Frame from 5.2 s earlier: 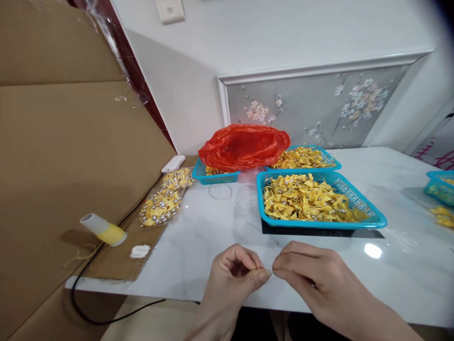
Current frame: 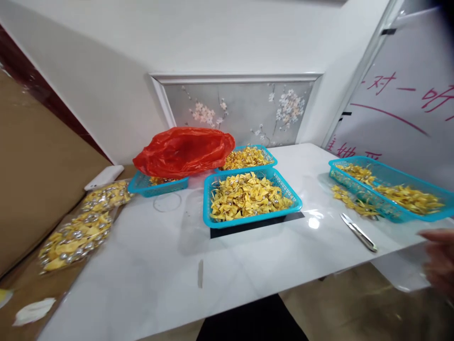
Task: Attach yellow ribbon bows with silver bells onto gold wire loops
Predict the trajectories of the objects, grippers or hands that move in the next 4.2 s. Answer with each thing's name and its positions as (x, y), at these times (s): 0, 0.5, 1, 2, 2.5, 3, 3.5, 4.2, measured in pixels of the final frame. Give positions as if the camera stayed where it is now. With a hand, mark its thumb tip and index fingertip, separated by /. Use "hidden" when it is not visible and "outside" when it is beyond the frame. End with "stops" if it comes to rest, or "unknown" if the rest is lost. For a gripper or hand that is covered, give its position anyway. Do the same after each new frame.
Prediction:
yellow ribbon bow with silver bells on gold wire loop: hidden hidden (249, 226) (245, 273) (241, 270) (246, 271) (244, 271) (242, 275)

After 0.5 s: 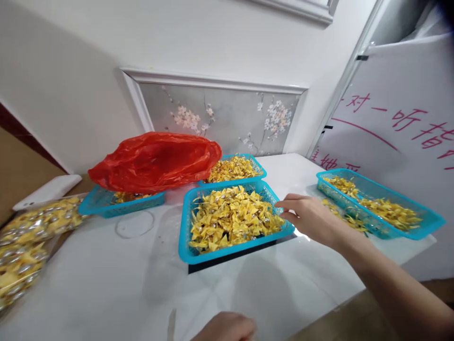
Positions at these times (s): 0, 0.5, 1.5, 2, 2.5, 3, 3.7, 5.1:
yellow ribbon bow with silver bells on gold wire loop: hidden (242, 268) outside outside outside outside outside outside
right hand: (283, 210)/(277, 214) (254, 240)/(269, 258) (231, 288)/(249, 312) outside/(244, 333) outside outside outside outside

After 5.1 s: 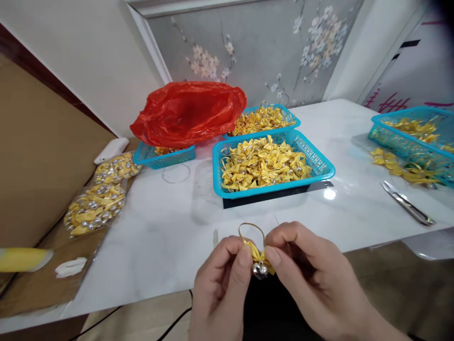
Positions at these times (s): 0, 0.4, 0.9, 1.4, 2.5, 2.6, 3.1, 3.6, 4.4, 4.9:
yellow ribbon bow with silver bells on gold wire loop: (258, 259) (252, 253) (256, 251) (255, 254) (257, 253) (258, 252) (255, 246) (253, 246) (254, 250) (254, 253)
needle with yellow thread: (277, 220) (275, 218) (273, 217) hidden hidden hidden hidden hidden (271, 253) (277, 243)
left hand: (249, 245)/(255, 263) (257, 255)/(249, 245) (252, 247)/(250, 255) (259, 259)/(253, 247) (262, 258)/(255, 248) (262, 256)/(255, 247) (255, 253)/(250, 242) (253, 252)/(246, 240) (250, 253)/(246, 241) (259, 256)/(249, 247)
right hand: (270, 251)/(270, 263) (268, 249)/(269, 259) (268, 240)/(267, 254) (259, 235)/(263, 253) (269, 236)/(262, 248) (278, 235)/(266, 242) (281, 241)/(277, 253) (271, 259)/(265, 269) (279, 249)/(271, 253) (287, 242)/(282, 251)

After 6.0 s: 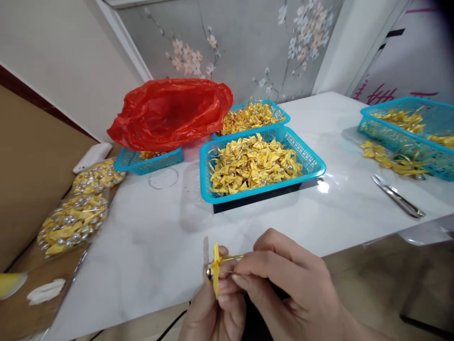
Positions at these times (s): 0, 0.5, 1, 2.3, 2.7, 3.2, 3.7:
yellow ribbon bow with silver bells on gold wire loop: (216, 268) (232, 270) (245, 280) (255, 280) (251, 281) (253, 281) (255, 283)
left hand: (220, 274)/(214, 256) (224, 276)/(223, 259) (244, 285)/(238, 273) unknown
right hand: (247, 270)/(232, 275) (256, 266)/(242, 280) (260, 270)/(244, 280) (265, 272)/(253, 291) (263, 267)/(254, 291) (264, 267)/(253, 288) (263, 272)/(252, 290)

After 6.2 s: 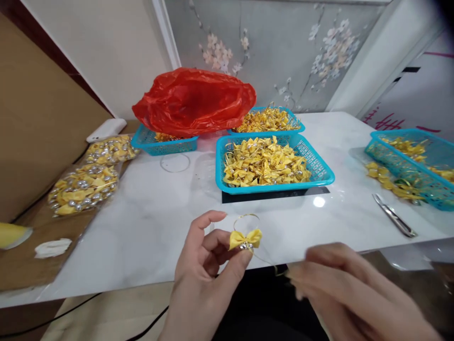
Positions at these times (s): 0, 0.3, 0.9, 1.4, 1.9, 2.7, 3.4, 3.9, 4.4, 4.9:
yellow ribbon bow with silver bells on gold wire loop: (245, 240) (242, 244) (244, 240) (245, 240) (245, 241) (245, 244) (244, 243) (245, 246) stops
left hand: (246, 246)/(226, 220) (241, 254)/(240, 247) (241, 252)/(241, 243) (241, 253)/(244, 244) (241, 249)/(234, 234) (247, 252)/(242, 248) (249, 252)/(244, 245) (250, 253)/(247, 242) (248, 257)/(246, 244) (250, 259)/(249, 246)
right hand: (298, 275)/(282, 274) (270, 265)/(249, 254) (269, 258)/(253, 247) (268, 255)/(254, 250) (270, 256)/(260, 264) (268, 258)/(258, 260) (273, 243)/(265, 265) (272, 250)/(259, 250) (271, 252)/(260, 250) (273, 252)/(257, 246)

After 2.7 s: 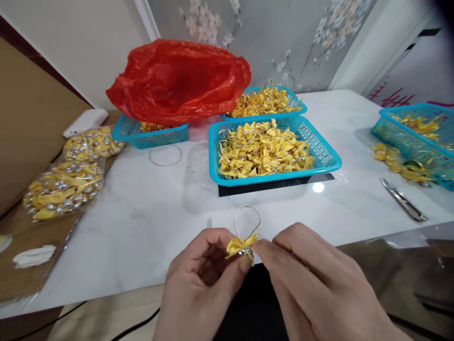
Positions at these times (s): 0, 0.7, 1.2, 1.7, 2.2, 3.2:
left hand: (246, 253)/(240, 249) (248, 254)/(242, 247) (249, 256)/(245, 244) (247, 261)/(244, 247) (249, 263)/(248, 250) (264, 257)/(250, 248)
right hand: (270, 261)/(258, 265) (276, 246)/(267, 269) (275, 254)/(259, 253) (274, 257)/(260, 254) stops

